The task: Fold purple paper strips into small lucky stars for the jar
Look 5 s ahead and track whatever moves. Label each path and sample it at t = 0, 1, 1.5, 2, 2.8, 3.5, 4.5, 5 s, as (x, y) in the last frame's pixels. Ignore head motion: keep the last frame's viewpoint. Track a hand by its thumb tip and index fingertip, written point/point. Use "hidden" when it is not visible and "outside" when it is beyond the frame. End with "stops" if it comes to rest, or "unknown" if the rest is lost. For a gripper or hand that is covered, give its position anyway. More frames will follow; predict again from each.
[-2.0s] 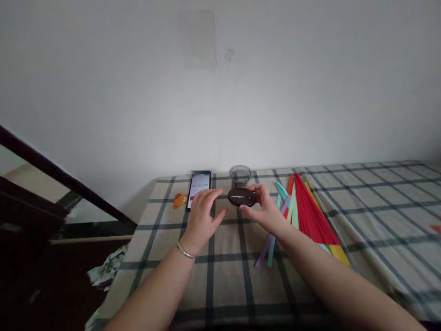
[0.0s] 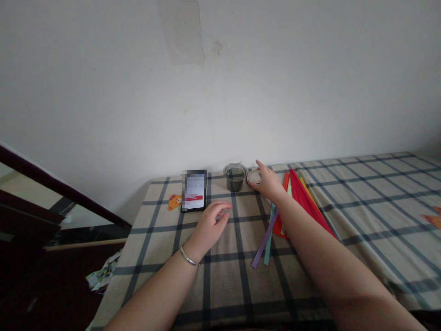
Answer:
bundle of purple paper strips: (265, 238) (278, 237) (290, 247) (255, 259) (238, 265) (235, 262) (215, 268) (214, 268)
single purple paper strip: hidden hidden hidden hidden hidden hidden (255, 248) (260, 257)
left hand: (227, 214)/(234, 209) (231, 218)/(238, 215) (230, 218)/(238, 213) (244, 204)/(244, 204) (243, 213)/(239, 208) (240, 209)/(240, 205) (237, 206)/(237, 210) (232, 207)/(228, 194)
right hand: (251, 184)/(257, 161) (280, 194)/(282, 192) (272, 190)/(269, 189) (240, 196)/(240, 197) (239, 205)/(240, 204) (241, 204)/(239, 204) (241, 207)/(242, 211) (242, 203)/(241, 204)

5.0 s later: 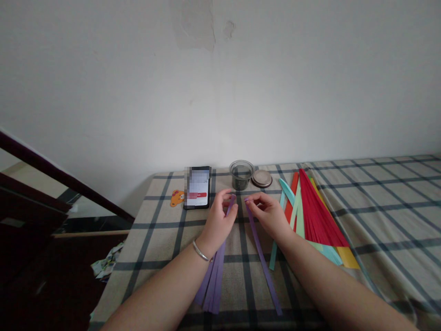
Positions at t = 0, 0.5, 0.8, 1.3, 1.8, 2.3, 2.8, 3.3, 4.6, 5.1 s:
bundle of purple paper strips: (216, 267) (212, 276) stops
single purple paper strip: (263, 257) (249, 251) (242, 211) (243, 214) (240, 209) (242, 204) (242, 205) (235, 220) (233, 212) (233, 222)
left hand: (235, 205)/(232, 191) (241, 209)/(245, 208) (236, 211)/(238, 221) (236, 213)/(233, 224) (240, 212)/(240, 208) (238, 206)/(241, 205) (238, 202)/(240, 200) (241, 205)/(238, 203) (238, 202)/(236, 197) (242, 205)/(239, 202)
right hand: (246, 201)/(245, 202) (244, 207)/(243, 208) (244, 211)/(245, 209) (245, 207)/(249, 216) (248, 203)/(253, 216) (252, 201)/(254, 217) (249, 206)/(247, 214) (244, 210)/(243, 207) (244, 206)/(243, 206) (245, 206)/(245, 191)

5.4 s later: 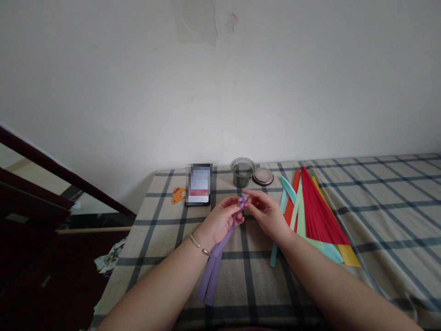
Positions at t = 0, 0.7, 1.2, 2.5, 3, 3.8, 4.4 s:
single purple paper strip: (234, 221) (241, 203) (240, 200) (242, 203) (244, 201) (236, 218) (242, 202)
right hand: (245, 205)/(242, 193) (244, 203)/(243, 201) (245, 203)/(246, 202) (245, 202)/(245, 204) (250, 197)/(253, 200) (247, 201)/(252, 204) (247, 200)/(250, 203)

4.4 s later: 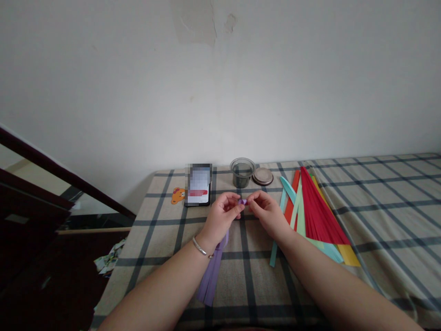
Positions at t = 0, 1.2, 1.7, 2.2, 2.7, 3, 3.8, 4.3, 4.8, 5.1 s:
single purple paper strip: (242, 202) (244, 204) (246, 202) (245, 204) (245, 202) (246, 202) (232, 227) (230, 226) (234, 227) (233, 227)
left hand: (245, 205)/(240, 200) (244, 204)/(243, 202) (244, 204)/(242, 207) (243, 206)/(242, 209) (245, 204)/(242, 207) (243, 203)/(242, 205) (242, 203)/(242, 204) (243, 203)/(241, 201) (244, 205)/(244, 204) (243, 204)/(243, 204)

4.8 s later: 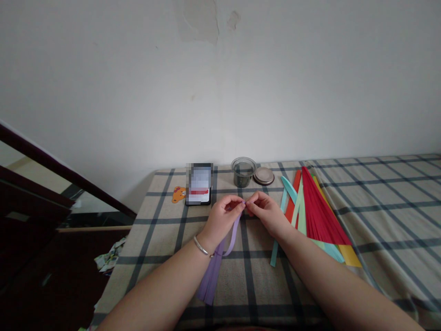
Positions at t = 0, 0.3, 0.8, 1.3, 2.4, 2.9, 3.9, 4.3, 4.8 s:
single purple paper strip: (235, 226) (234, 226) (232, 225) (232, 225) (244, 200) (249, 195) (251, 192) (256, 193) (259, 186)

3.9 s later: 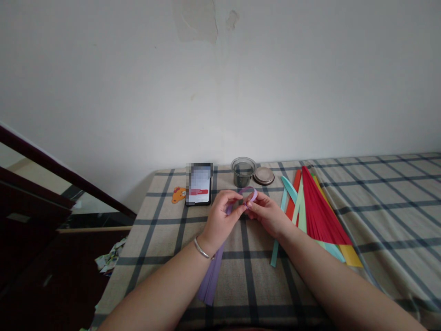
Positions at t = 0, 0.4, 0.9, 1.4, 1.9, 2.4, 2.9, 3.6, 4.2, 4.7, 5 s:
single purple paper strip: (252, 192) (256, 193) (259, 187) (264, 191) (250, 204) (263, 201) (264, 200) (270, 201) stops
left hand: (243, 207)/(241, 199) (244, 206)/(245, 203) (245, 206)/(243, 204) (244, 205)/(242, 203) (245, 206)/(245, 203) (245, 207)/(250, 200) (242, 204)/(245, 199) (244, 204)/(246, 202) (244, 204)/(250, 203) stops

